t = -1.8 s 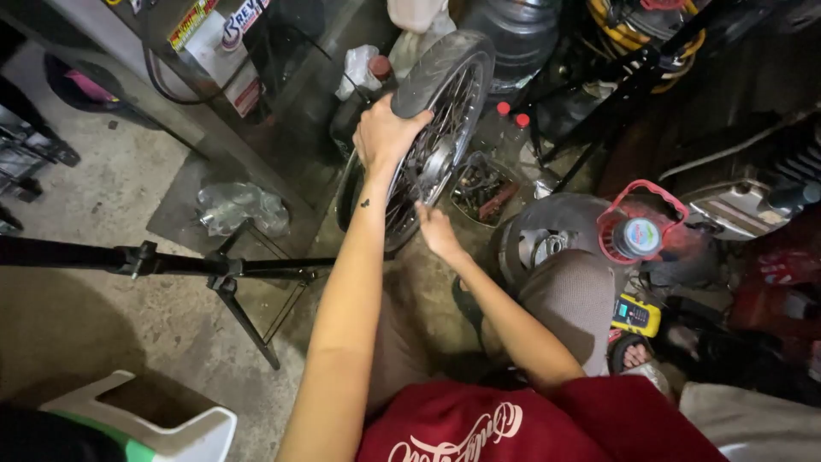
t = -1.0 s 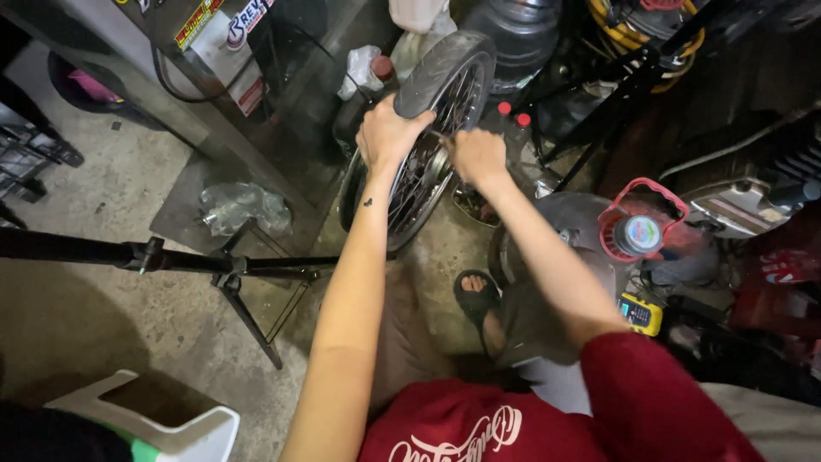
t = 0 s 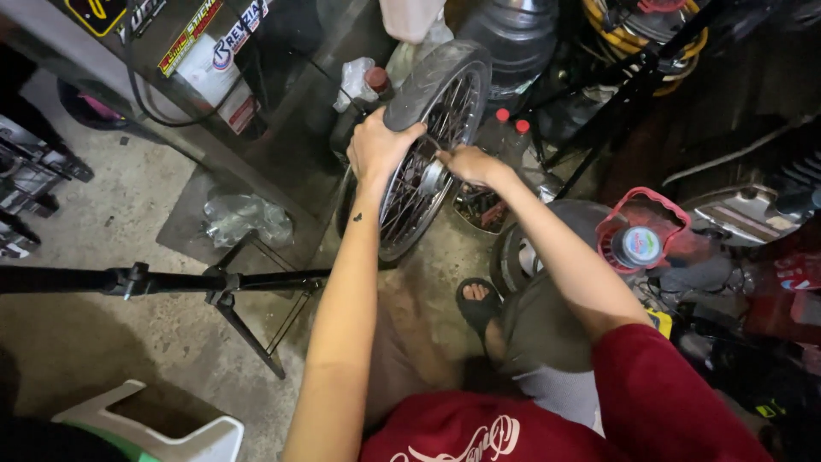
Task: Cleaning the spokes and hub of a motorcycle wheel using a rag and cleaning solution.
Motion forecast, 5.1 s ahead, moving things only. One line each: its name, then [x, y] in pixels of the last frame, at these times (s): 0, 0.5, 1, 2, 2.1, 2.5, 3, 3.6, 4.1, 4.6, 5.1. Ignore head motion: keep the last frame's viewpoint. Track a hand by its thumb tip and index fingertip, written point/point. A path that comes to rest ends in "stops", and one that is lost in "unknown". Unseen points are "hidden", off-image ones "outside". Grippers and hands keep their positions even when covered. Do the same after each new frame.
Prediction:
small thin cleaning brush: [436, 148] [433, 147] [438, 147] [428, 165] [430, 165] [430, 164] [433, 163] [437, 168] [437, 166] [452, 152] [461, 151]
right hand: [435, 155]/[451, 171] [433, 155]/[445, 173] [440, 157]/[449, 177] [427, 160]/[428, 191] [431, 161]/[431, 188] [429, 160]/[429, 183] [434, 160]/[428, 185] [432, 162]/[434, 184] [436, 163]/[439, 182] [449, 150]/[453, 169] [472, 152]/[476, 163]

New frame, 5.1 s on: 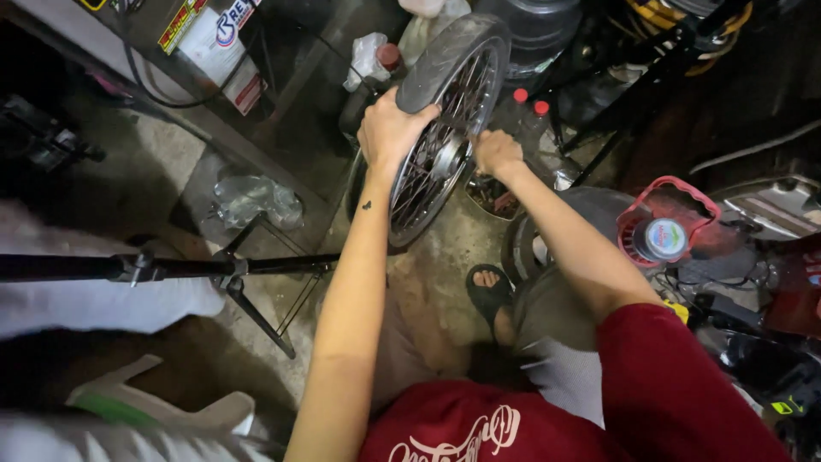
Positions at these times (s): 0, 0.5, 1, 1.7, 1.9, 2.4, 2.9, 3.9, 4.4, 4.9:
small thin cleaning brush: [471, 137] [481, 131] [471, 155] [450, 161] [451, 161] [456, 166] [463, 167] [480, 147] [471, 153] [463, 170]
right hand: [483, 139]/[486, 150] [487, 133]/[491, 143] [491, 164]/[496, 172] [461, 178]/[462, 179] [472, 179]/[475, 175] [462, 178]/[467, 182] [463, 163]/[474, 177] [481, 147]/[496, 162] [471, 159]/[484, 167] [461, 169]/[470, 176]

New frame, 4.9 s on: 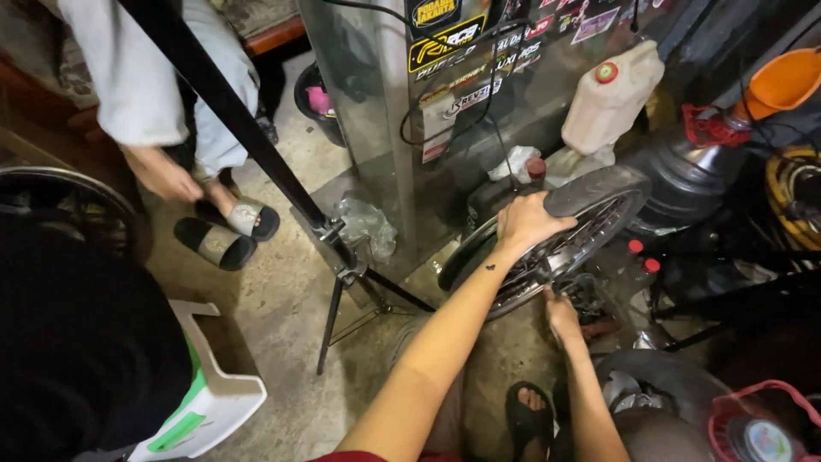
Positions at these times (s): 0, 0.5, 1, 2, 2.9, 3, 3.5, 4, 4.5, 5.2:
spoked motorcycle wheel with tire: [549, 241] [554, 237] [556, 249] [559, 251] [557, 240] [559, 242] [558, 244] [548, 254] [539, 258] [537, 256]
small thin cleaning brush: [548, 287] [535, 288] [514, 291] [529, 285] [657, 250] [649, 255] [664, 252] [774, 193] [717, 207] [685, 196]
clear plastic bottle with red cap: [636, 280] [636, 280] [636, 280] [636, 280] [636, 280] [648, 269] [665, 274] [760, 229] [701, 183] [646, 178]
left hand: [575, 223]/[554, 212] [577, 225]/[549, 209] [568, 232]/[550, 214] [564, 233]/[544, 218] [571, 226]/[542, 206] [571, 227]/[542, 207] [569, 227]/[542, 210] [559, 232]/[537, 214] [557, 237]/[536, 222] [557, 237]/[536, 223]
right hand: [549, 286]/[551, 296] [532, 294]/[532, 289] [512, 297]/[510, 314] [532, 295]/[525, 311] [632, 264]/[662, 253] [628, 265]/[653, 259] [640, 271]/[661, 267] [699, 211]/[742, 196] [633, 191]/[653, 147] [623, 176]/[601, 155]

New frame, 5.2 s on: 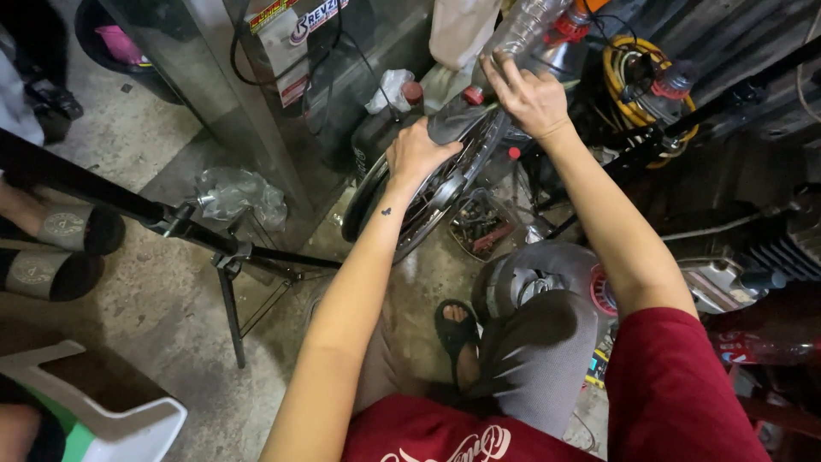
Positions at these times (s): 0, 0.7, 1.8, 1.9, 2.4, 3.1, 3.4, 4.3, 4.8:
small thin cleaning brush: [564, 85] [560, 86] [560, 91] [565, 91] [573, 99] [581, 112] [569, 152] [558, 182] [530, 158]
clear plastic bottle with red cap: [520, 32] [506, 40] [510, 49] [515, 48] [531, 49] [563, 143] [556, 180] hidden hidden
left hand: [455, 149]/[434, 138] [454, 148]/[434, 140] [453, 149]/[433, 137] [454, 148]/[434, 137] [453, 148]/[434, 138] [451, 149]/[431, 129] [460, 143]/[436, 129] [456, 143]/[429, 127] [451, 146]/[409, 106]
right hand: [508, 71]/[485, 50] [486, 76]/[473, 62] [493, 80]/[470, 67] [498, 77]/[476, 61] [518, 74]/[498, 52] [554, 139]/[576, 127] [549, 175]/[570, 168] [550, 193]/[568, 196] [514, 99]/[522, 110]

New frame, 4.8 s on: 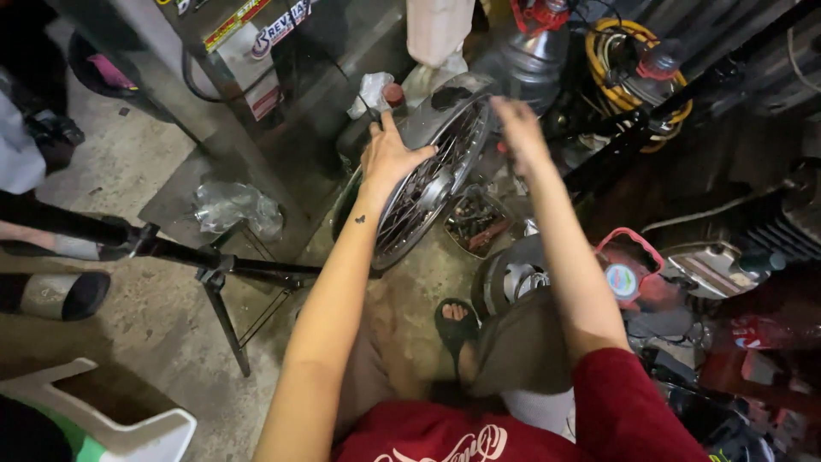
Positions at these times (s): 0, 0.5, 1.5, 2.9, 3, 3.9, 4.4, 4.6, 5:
small thin cleaning brush: [518, 152] [467, 121] [456, 120] [468, 122] [472, 107] [486, 93] [483, 102] [483, 106] [486, 110]
left hand: [432, 151]/[387, 113] [443, 172]/[436, 141] [520, 316]/[569, 240] [419, 175]/[389, 151] [419, 173]/[389, 149] [419, 171]/[385, 145] [413, 172]/[386, 151] stops
right hand: [492, 96]/[503, 105] [437, 129]/[449, 137] [436, 131]/[446, 141] [463, 121]/[479, 150] [469, 109]/[481, 135] [487, 94]/[494, 120] [481, 107]/[485, 131] [482, 105]/[486, 130] [488, 113]/[489, 138]

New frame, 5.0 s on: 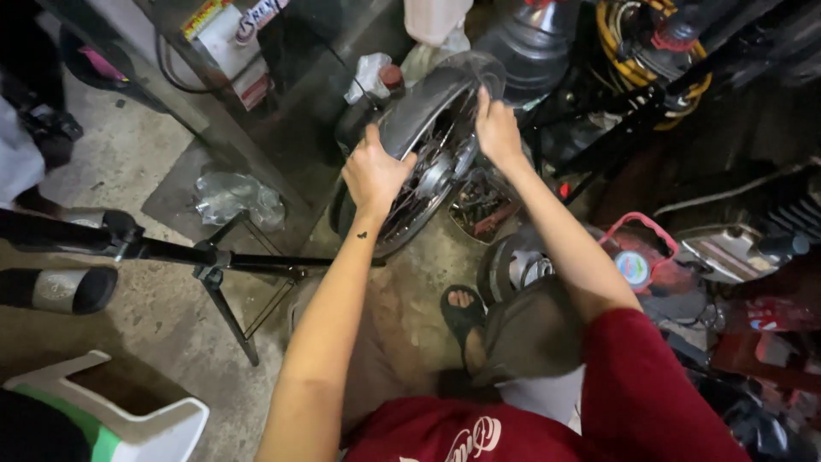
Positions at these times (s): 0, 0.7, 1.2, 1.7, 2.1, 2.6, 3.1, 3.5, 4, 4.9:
small thin cleaning brush: [481, 87] [472, 96] [443, 112] [438, 119] [430, 118] [438, 125] [445, 109] [422, 132] [426, 107] [420, 116]
right hand: [483, 90]/[486, 117] [469, 97]/[473, 128] [451, 124]/[453, 153] [446, 125]/[455, 147] [440, 127]/[456, 152] [443, 127]/[470, 152] [449, 109]/[474, 139] [418, 139]/[448, 159] [431, 109]/[457, 132] [423, 116]/[445, 136]

